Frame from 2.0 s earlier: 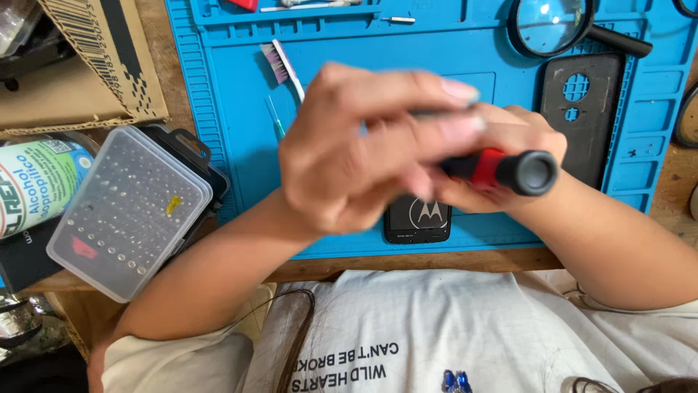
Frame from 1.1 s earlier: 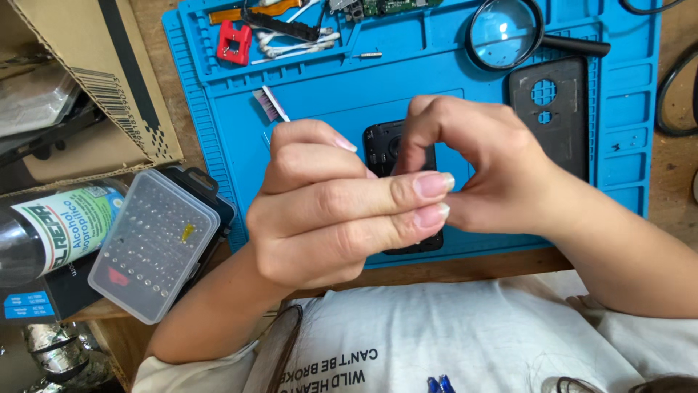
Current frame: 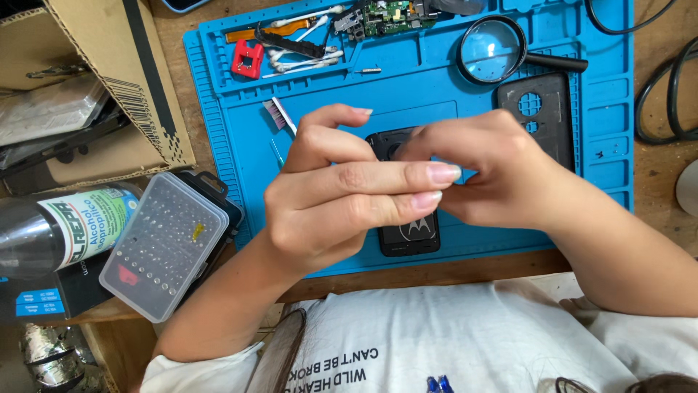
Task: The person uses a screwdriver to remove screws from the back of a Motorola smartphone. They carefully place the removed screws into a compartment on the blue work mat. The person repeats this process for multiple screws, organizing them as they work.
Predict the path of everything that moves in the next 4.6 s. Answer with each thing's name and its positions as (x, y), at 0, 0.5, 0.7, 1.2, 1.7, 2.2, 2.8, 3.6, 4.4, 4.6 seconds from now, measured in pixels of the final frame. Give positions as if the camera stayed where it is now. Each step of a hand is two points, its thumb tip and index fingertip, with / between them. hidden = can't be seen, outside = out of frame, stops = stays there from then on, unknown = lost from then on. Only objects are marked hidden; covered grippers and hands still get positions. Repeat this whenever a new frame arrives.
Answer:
red and black screwdriver: hidden hidden hidden (452, 181) hidden hidden hidden hidden (427, 149) (432, 149)
left hand: (393, 195)/(432, 196) (389, 202)/(436, 207) (393, 199)/(429, 200) (402, 205)/(437, 213) (408, 204)/(438, 212) (377, 207)/(435, 207) (389, 215)/(439, 209) (370, 192)/(415, 181) (375, 111)/(315, 27) (350, 50)/outside
right hand: (407, 183)/(405, 177) (397, 191)/(419, 172) (429, 175)/(394, 163) (432, 177)/(393, 183) (420, 202)/(393, 151) (414, 191)/(413, 159) (399, 223)/(385, 169) (393, 223)/(403, 176) (384, 193)/(402, 163) (386, 187)/(403, 166)

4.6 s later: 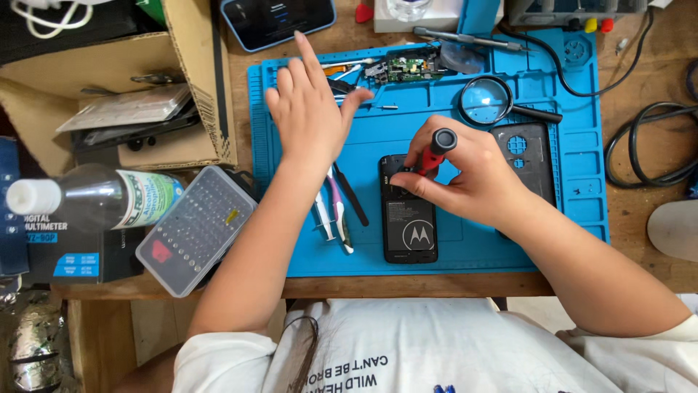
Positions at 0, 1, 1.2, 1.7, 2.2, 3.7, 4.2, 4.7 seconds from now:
red and black screwdriver: (433, 154) (472, 154) (654, 202) outside outside (561, 264) (520, 247) (512, 246)
small silver screwdriver bit: hidden hidden (511, 177) (625, 223) (645, 229) (462, 201) (429, 202) (420, 219)
left hand: (375, 89)/(297, 36) (378, 76)/(292, 26) (400, 102)/(329, 36) (593, 139)/(574, 151) (627, 153)/(611, 174) (422, 196)/(426, 205) (402, 200)/(406, 204) (410, 215)/(406, 210)
right hand: (395, 181)/(410, 165) (421, 186)/(441, 160) (643, 190)/(644, 184) outside outside (550, 265)/(562, 245) (526, 259)/(534, 236) (529, 267)/(528, 234)

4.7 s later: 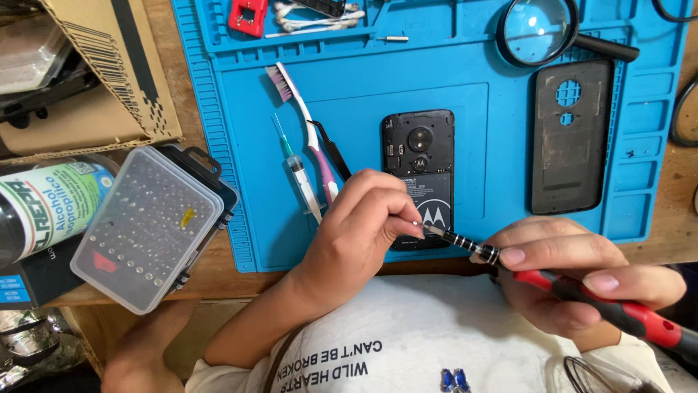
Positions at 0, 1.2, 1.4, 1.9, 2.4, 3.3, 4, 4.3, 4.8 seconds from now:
red and black screwdriver: (567, 287) (574, 282) (578, 283) (695, 253) outside outside outside (693, 266) (685, 269)
small silver screwdriver bit: (434, 229) (438, 235) (437, 236) (464, 117) (418, 35) (425, 9) stops
small silver screwdriver bit: (395, 38) (395, 38) (395, 38) (395, 38) (395, 38) (395, 38) (395, 38) (406, 37) (436, 80)
left hand: (418, 219)/(415, 218) (420, 225)/(427, 220) (425, 226)/(426, 222) (422, 108)/(418, 125) (400, 23)/(392, 34) outside/(393, 6) (368, 22)/(382, 26) (366, 18)/(385, 19) (384, 16)/(402, 21)
right hand: (588, 317)/(597, 279) (619, 313)/(606, 270) (611, 311)/(603, 272) outside outside outside outside outside outside/(692, 247)

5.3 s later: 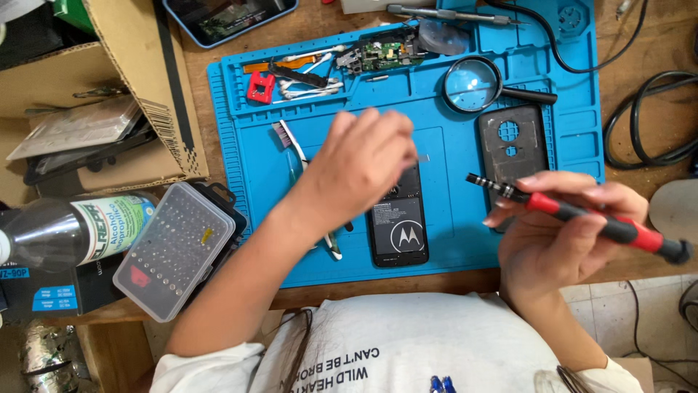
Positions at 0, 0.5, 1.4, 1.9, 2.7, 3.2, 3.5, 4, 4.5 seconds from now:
red and black screwdriver: (583, 218) (546, 207) (556, 207) (562, 245) (551, 253) (547, 253) (543, 248) stops
small silver screwdriver bit: (421, 158) (432, 188) (438, 186) (446, 196) (441, 197) (439, 195) (436, 192) (434, 186) (433, 184)
left hand: (412, 158)/(407, 158) (413, 170)/(416, 179) (428, 184)/(426, 179) (417, 185)/(429, 176) (422, 185)/(438, 186) (417, 180)/(434, 181) (417, 178)/(433, 181) (415, 176)/(431, 172) (413, 176)/(429, 167)
right hand: (594, 217)/(590, 194) (548, 206)/(551, 183) (532, 201)/(555, 190) (547, 256)/(564, 234) (532, 262)/(553, 239) (528, 264)/(551, 241) (523, 255)/(545, 235) (506, 237)/(546, 230) (508, 236)/(545, 227)

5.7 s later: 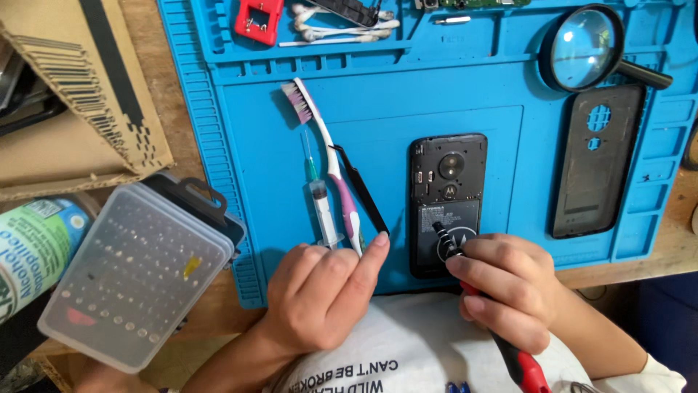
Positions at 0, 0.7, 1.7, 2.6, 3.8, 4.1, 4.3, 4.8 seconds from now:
red and black screwdriver: (491, 322) (479, 306) (529, 295) hidden hidden hidden hidden hidden
left hand: (378, 251)/(385, 239) (376, 249)/(383, 231) (403, 303)/(412, 279) outside/(668, 384) outside outside outside outside
right hand: (467, 313)/(481, 304) (461, 309)/(478, 299) (476, 251)/(478, 259) (441, 216)/(478, 168) (478, 249)/(525, 233) (507, 262)/(517, 271) (490, 290)/(472, 242) (489, 303)/(457, 263)

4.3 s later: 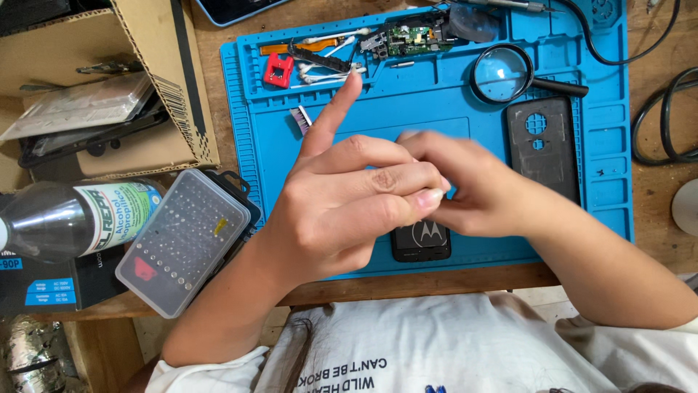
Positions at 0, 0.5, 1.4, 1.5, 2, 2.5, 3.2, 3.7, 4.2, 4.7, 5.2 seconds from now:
left hand: (399, 198)/(436, 198) (410, 206)/(437, 204) (417, 206)/(438, 205) (423, 202)/(437, 212) (415, 196)/(431, 213) (415, 206)/(447, 210) (406, 189)/(448, 199) (413, 193)/(438, 187) (404, 208)/(423, 196) (400, 208)/(426, 203) (402, 208)/(424, 203)
right hand: (407, 202)/(395, 173) (416, 222)/(390, 193) (426, 248)/(405, 200) (433, 190)/(419, 206) (412, 190)/(410, 193) (416, 197)/(432, 197) (396, 203)/(426, 174) (413, 185)/(393, 186) (404, 189)/(421, 182) (421, 186)/(418, 176) (420, 196)/(423, 174)

